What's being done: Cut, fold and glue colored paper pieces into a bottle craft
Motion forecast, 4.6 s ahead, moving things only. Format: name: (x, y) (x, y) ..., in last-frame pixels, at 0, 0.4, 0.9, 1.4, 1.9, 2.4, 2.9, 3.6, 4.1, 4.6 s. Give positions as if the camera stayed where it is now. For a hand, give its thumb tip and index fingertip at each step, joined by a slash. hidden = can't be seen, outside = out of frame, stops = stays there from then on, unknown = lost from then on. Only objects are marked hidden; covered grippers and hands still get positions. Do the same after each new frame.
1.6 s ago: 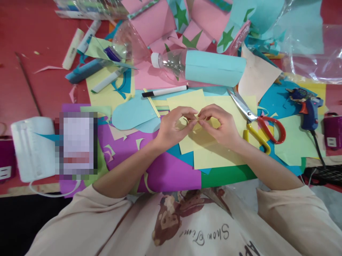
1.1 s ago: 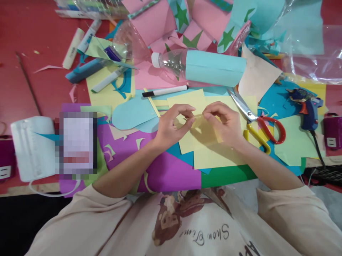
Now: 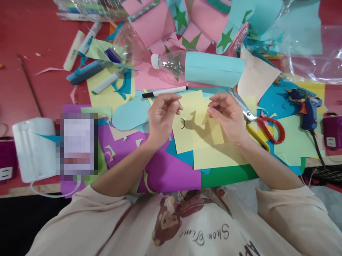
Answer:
small rounded yellow paper piece: (201, 116) (199, 119) (193, 117) (194, 122) (203, 113) (176, 102) (164, 96) (144, 85) stops
notched yellow paper sheet: (192, 127) (192, 127) (192, 127) (192, 127) (192, 127) (192, 127) (196, 135) (197, 138) (218, 129) (283, 92)
left hand: (180, 102)/(181, 101) (193, 120)/(172, 83) (195, 113)/(188, 118) (193, 111)/(195, 116) (185, 107)/(184, 99) (176, 98)/(178, 98) (161, 90)/(159, 85) (178, 101)/(180, 99) (175, 99)/(181, 100) (179, 101)/(178, 99)
right hand: (208, 110)/(211, 100) (205, 112)/(209, 103) (220, 98)/(220, 108) (198, 120)/(203, 120) (209, 109)/(214, 114) (206, 112)/(205, 108) (207, 124)/(204, 126) (206, 121)/(209, 114) (243, 110)/(245, 115) (308, 108)/(311, 111)

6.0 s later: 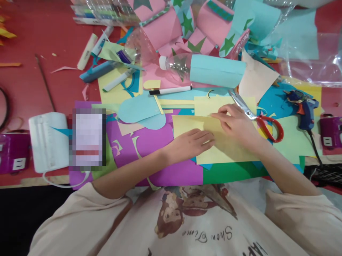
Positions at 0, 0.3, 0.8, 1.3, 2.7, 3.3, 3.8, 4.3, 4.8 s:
left hand: (203, 143)/(212, 142) (202, 145)/(210, 145) (203, 154)/(204, 135) (204, 157)/(202, 137) (208, 157)/(201, 135) (203, 154)/(202, 135) (206, 151)/(201, 136) (205, 151)/(200, 135) (194, 149)/(187, 133)
right hand: (222, 119)/(208, 118) (221, 136)/(210, 123) (219, 142)/(210, 128) (215, 150)/(210, 137) (209, 143)/(204, 133) (206, 140)/(201, 126) (207, 138)/(201, 126) (212, 138)/(203, 126) (219, 137)/(213, 125)

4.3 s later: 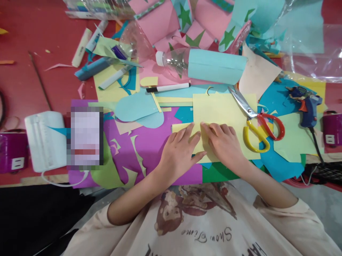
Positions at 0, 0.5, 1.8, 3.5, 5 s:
notched yellow paper sheet: (203, 138) (202, 137) (206, 137) hidden (175, 100)
left hand: (204, 150)/(199, 134) (193, 147)/(186, 131) (187, 141)/(188, 130) unknown
right hand: (211, 136)/(202, 124) (218, 135)/(212, 123) (222, 132)/(223, 124) (262, 136)/(265, 120) unknown

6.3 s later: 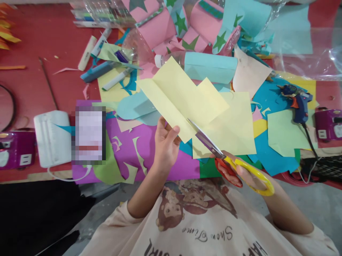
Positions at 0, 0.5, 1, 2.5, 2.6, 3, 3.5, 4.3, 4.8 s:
notched yellow paper sheet: (182, 100) (182, 99) (181, 98) (187, 107) (187, 107) (185, 108) (189, 110) (194, 116) (194, 117)
left hand: (179, 125)/(174, 115) (179, 125)/(174, 115) (179, 125)/(173, 115) (190, 132)/(184, 115) (189, 131)/(183, 114) (186, 132)/(183, 115) (190, 135)/(186, 121) (196, 141)/(191, 125) (196, 141)/(190, 123)

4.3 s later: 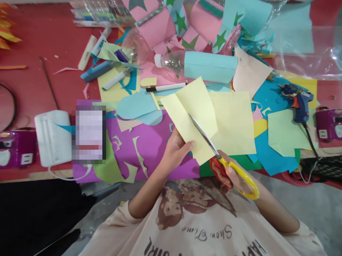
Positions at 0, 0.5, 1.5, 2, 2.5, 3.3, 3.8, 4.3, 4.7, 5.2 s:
notched yellow paper sheet: (193, 116) (194, 117) (193, 121) (200, 130) (200, 128) (201, 125) (206, 122) (210, 123) (210, 123) (217, 126)
scissors with red and yellow handles: (217, 156) (217, 156) (218, 161) (216, 158) hidden hidden hidden hidden (211, 148) (232, 140)
left hand: (195, 141)/(190, 125) (196, 141)/(190, 122) (181, 127)/(179, 114) (189, 132)/(189, 120) (188, 131)/(188, 118) (184, 114)/(185, 122) (187, 114)/(182, 125) (191, 117)/(188, 126) (191, 117)/(189, 125) (192, 103)/(189, 110)
right hand: (225, 168)/(215, 168) (220, 169)/(216, 166) (229, 175)/(217, 173) (227, 171)/(216, 172) unknown

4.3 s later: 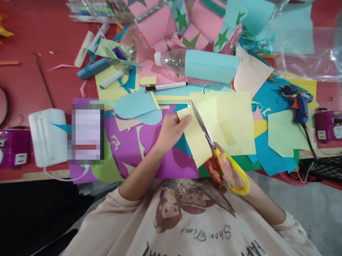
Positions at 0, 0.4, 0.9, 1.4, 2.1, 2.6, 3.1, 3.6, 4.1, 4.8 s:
notched yellow paper sheet: (211, 124) (211, 123) (218, 126) stops
wide yellow paper strip: hidden hidden (198, 124) (201, 121) (195, 109) (198, 106) (199, 105) (194, 116) (202, 111) (211, 97)
scissors with red and yellow handles: hidden (212, 148) (233, 141) (253, 112) stops
left hand: (192, 117)/(188, 126) (191, 117)/(190, 125) (193, 103)/(190, 110) (195, 103)/(192, 108) (185, 86)/(180, 89) (176, 82)/(175, 92) (177, 85)/(174, 96) (184, 94)/(191, 102) (193, 99)/(193, 95) (194, 102)/(190, 95)

